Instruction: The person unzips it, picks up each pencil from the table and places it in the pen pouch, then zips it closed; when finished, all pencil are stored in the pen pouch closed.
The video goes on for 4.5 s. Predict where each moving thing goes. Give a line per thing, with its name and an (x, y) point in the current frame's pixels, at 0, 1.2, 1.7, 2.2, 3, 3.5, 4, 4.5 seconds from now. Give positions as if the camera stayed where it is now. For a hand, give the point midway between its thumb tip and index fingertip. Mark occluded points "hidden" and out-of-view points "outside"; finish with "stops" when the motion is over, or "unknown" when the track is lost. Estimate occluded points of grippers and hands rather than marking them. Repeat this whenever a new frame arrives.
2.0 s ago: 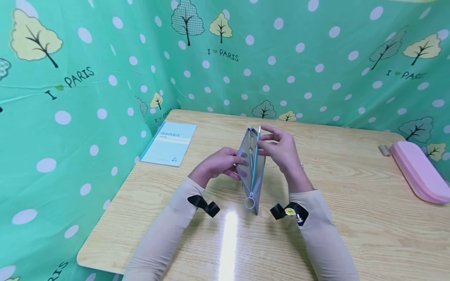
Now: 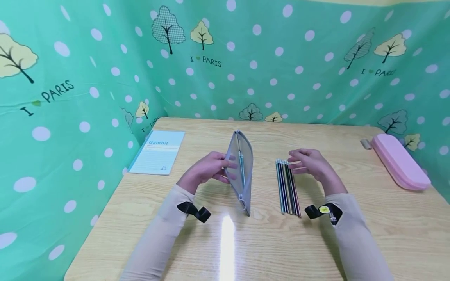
pink pencil: (295, 191) (295, 191) (295, 191) (298, 191) (298, 179) (294, 173) (289, 171) (282, 170)
right hand: (289, 153) (294, 165) (295, 171) (294, 174) (294, 159) (294, 151) (291, 147) (284, 146)

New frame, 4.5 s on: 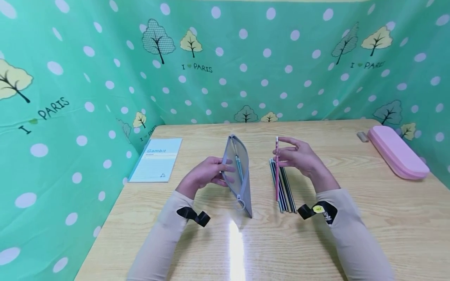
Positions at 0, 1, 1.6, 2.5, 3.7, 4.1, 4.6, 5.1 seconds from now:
pink pencil: (277, 169) (259, 166) (247, 164) (242, 163) (242, 160) (239, 162) (239, 171) (240, 170)
right hand: (277, 145) (257, 141) (245, 139) (242, 137) (242, 135) (241, 137) (255, 137) (277, 149)

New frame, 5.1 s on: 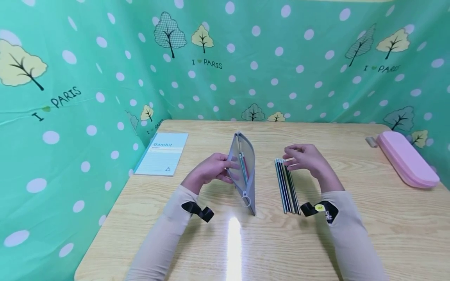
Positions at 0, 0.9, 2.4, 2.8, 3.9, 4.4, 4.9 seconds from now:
black striped pencil: (295, 189) (295, 189) (296, 186) (298, 186) (291, 174) (287, 171) (279, 169)
right hand: (285, 150) (293, 159) (290, 172) (293, 169) (290, 156) (286, 152) (279, 147)

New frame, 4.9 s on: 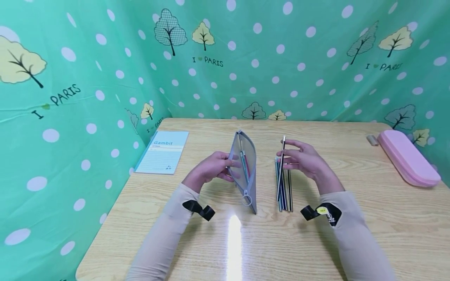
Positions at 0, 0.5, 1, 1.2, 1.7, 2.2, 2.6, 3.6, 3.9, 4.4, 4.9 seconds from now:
black striped pencil: (281, 168) (270, 164) (263, 160) (260, 157) (254, 156) (253, 156) (253, 156) (253, 158) (253, 158) (247, 167) (247, 167)
right hand: (281, 146) (270, 141) (264, 136) (261, 134) (256, 132) (255, 133) (255, 133) (252, 137) (251, 137) (252, 140) (270, 139)

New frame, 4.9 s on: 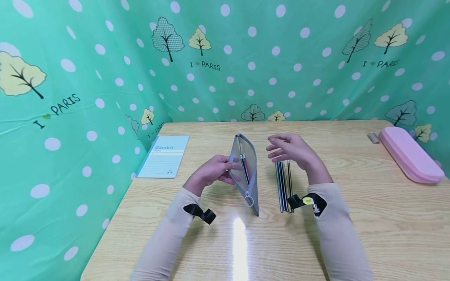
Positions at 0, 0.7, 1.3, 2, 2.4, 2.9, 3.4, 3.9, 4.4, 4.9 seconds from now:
black and gold striped pencil: (290, 186) (290, 186) (290, 186) (292, 186) (292, 186) (298, 181) (295, 174) (286, 168) (280, 167) (273, 165)
right hand: (268, 139) (284, 149) (292, 158) (287, 166) (287, 170) (292, 163) (290, 156) (283, 148) (280, 143) (275, 140)

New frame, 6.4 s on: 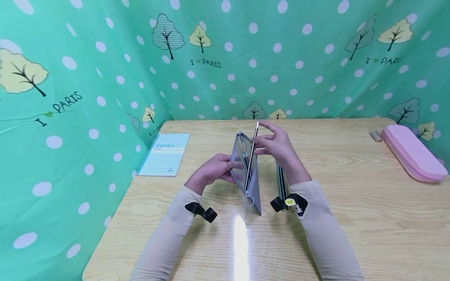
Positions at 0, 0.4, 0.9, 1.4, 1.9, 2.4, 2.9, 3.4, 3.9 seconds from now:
black and gold striped pencil: (252, 156) (251, 157) (250, 159) (252, 159) (249, 167) stops
right hand: (255, 130) (250, 134) (248, 137) (252, 136) (263, 140) (273, 145) (284, 152) (288, 154) (290, 155)

